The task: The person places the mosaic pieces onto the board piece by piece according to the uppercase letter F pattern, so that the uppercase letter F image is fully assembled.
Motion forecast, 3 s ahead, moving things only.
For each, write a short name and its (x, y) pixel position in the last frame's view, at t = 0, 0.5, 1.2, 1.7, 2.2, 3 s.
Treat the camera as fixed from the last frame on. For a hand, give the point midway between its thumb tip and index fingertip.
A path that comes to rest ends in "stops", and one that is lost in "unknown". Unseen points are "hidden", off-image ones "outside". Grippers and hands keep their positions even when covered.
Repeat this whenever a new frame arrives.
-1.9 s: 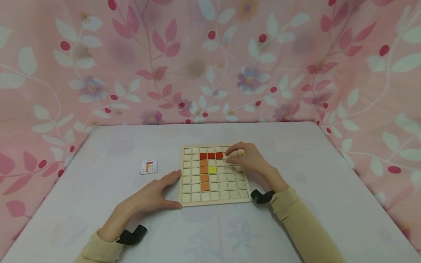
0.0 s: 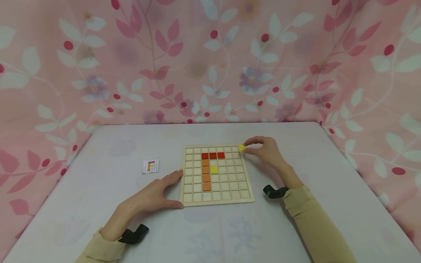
yellow square mosaic tile: (242, 148) (234, 156) (227, 165) (223, 170) stops
right hand: (243, 148) (235, 156) (227, 166) (223, 171) stops

